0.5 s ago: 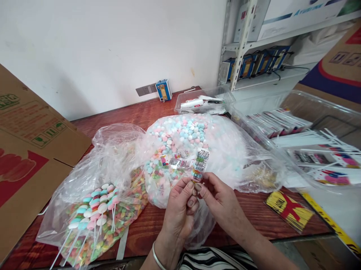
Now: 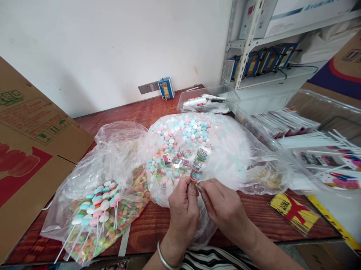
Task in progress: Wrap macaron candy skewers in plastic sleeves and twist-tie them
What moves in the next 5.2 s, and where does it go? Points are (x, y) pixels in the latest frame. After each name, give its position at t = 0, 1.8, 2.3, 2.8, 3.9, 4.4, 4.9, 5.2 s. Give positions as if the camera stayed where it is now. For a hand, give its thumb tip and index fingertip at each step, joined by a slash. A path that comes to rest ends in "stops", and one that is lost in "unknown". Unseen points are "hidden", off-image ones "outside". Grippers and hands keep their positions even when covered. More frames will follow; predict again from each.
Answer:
wrapped macaron candy skewer: (198, 167) (172, 206) hidden hidden hidden hidden hidden hidden
clear printed plastic sleeve: (176, 161) hidden (172, 162) (179, 158) (192, 169) (172, 194) (178, 194) (174, 196)
left hand: (195, 185)/(196, 182) (165, 201)/(181, 197) unknown

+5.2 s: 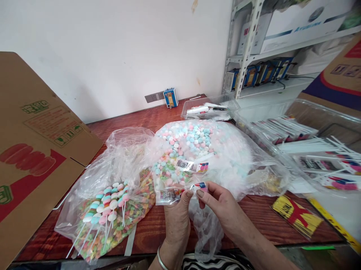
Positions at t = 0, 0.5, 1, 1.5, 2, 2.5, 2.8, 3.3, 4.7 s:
clear printed plastic sleeve: (180, 194) (186, 193) (189, 194) (186, 193) (182, 191) (181, 197) (174, 192) (176, 193) (154, 200)
left hand: (188, 186)/(182, 187) (178, 182)/(175, 183) (187, 186)/(184, 194) (187, 186)/(186, 187) (181, 184)/(180, 184) (181, 187)/(181, 195) (174, 184)/(171, 185) (176, 185)/(174, 188) (155, 195)/(158, 194)
right hand: (198, 188)/(202, 200) (203, 187)/(212, 204) (202, 185)/(207, 196) (209, 183)/(209, 197) (199, 192)/(199, 200) (197, 192)/(197, 184) (197, 189)/(194, 189) (193, 194)/(191, 188) (166, 197)/(162, 186)

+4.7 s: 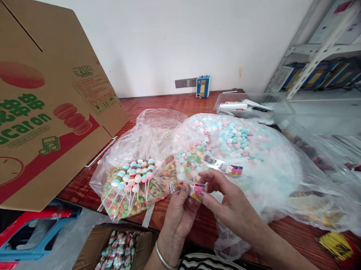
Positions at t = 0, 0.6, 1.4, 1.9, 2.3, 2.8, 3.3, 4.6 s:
clear printed plastic sleeve: (186, 189) (176, 188) (69, 226) (69, 226) (72, 226) (84, 217) (104, 199) (177, 177)
pastel macaron candy skewer: hidden hidden hidden hidden hidden (133, 181) (130, 178) (212, 192)
left hand: (187, 184)/(188, 183) (176, 182)/(176, 182) (67, 228)/(65, 227) (66, 226)/(67, 226) (64, 224)/(69, 227) (76, 214)/(80, 219) (95, 197)/(99, 200) (175, 172)/(173, 172)
right hand: (202, 191)/(199, 178) (195, 186)/(190, 177) (143, 183)/(147, 187) (131, 206)/(128, 206) (134, 197)/(132, 198) (143, 194)/(145, 203) (142, 183)/(143, 190) (247, 220)/(241, 220)

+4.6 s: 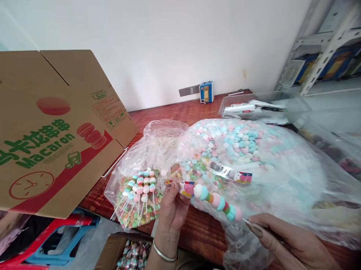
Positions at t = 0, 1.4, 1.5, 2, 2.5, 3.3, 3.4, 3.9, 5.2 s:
clear printed plastic sleeve: (179, 187) (207, 179) (207, 179) (213, 180) (219, 180) (218, 178) (218, 176) (219, 176) (201, 180)
pastel macaron candy skewer: (217, 202) (235, 209) (237, 207) (234, 204) (235, 204) (234, 202) (239, 200) (238, 201) (225, 206)
left hand: (177, 182)/(176, 181) (215, 172)/(216, 172) (216, 172)/(218, 171) (217, 171)/(224, 175) (224, 174)/(228, 183) (218, 175)/(227, 181) (221, 177)/(232, 184) (224, 182)/(224, 175) (207, 174)/(209, 178)
right hand: (256, 234)/(250, 234) (268, 244)/(262, 244) (270, 242)/(264, 240) (264, 229)/(261, 250) (262, 239)/(251, 231) (259, 234)/(249, 229) (264, 227)/(254, 232) (261, 227)/(257, 238) (250, 225)/(245, 242)

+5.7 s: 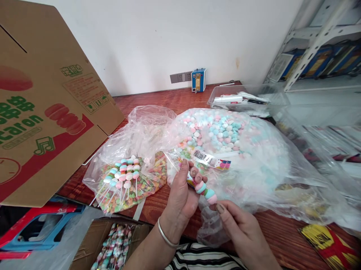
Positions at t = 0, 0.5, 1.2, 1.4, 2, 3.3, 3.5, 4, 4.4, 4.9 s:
clear printed plastic sleeve: (180, 168) (182, 167) (179, 170) (182, 169) (185, 169) (187, 167) (189, 167) (189, 163) (193, 165) (188, 162)
pastel macaron candy skewer: (201, 187) (200, 187) (199, 188) (198, 188) (198, 188) (204, 186) (205, 184) (202, 184) (204, 180) (199, 179)
left hand: (185, 159)/(191, 164) (190, 165)/(191, 160) (183, 159)/(186, 157) (185, 160)/(189, 164) (192, 162)/(196, 170) (192, 160)/(193, 163) (195, 160)/(197, 164) (195, 159)/(199, 163) (203, 164)/(207, 170) (204, 163)/(204, 166)
right hand: (217, 207)/(208, 207) (220, 212)/(219, 222) (221, 213)/(218, 219) (221, 220)/(215, 214) (217, 207)/(216, 222) (220, 213)/(216, 205) (221, 209)/(216, 208) (219, 203)/(218, 215) (219, 203)/(216, 211) (220, 200)/(216, 210)

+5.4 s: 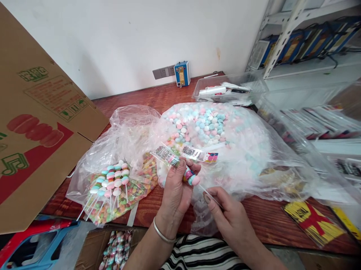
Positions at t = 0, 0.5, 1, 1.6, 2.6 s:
clear printed plastic sleeve: (173, 162) (174, 164) (179, 162) (176, 165) (176, 170)
left hand: (184, 160)/(185, 159) (174, 157)/(184, 163) (186, 164)/(190, 163) (173, 158)/(180, 152) (183, 166)/(187, 163)
right hand: (207, 197)/(205, 201) (209, 196)/(207, 210) (211, 194)/(206, 203) (208, 198)/(205, 207) (200, 195)/(200, 208)

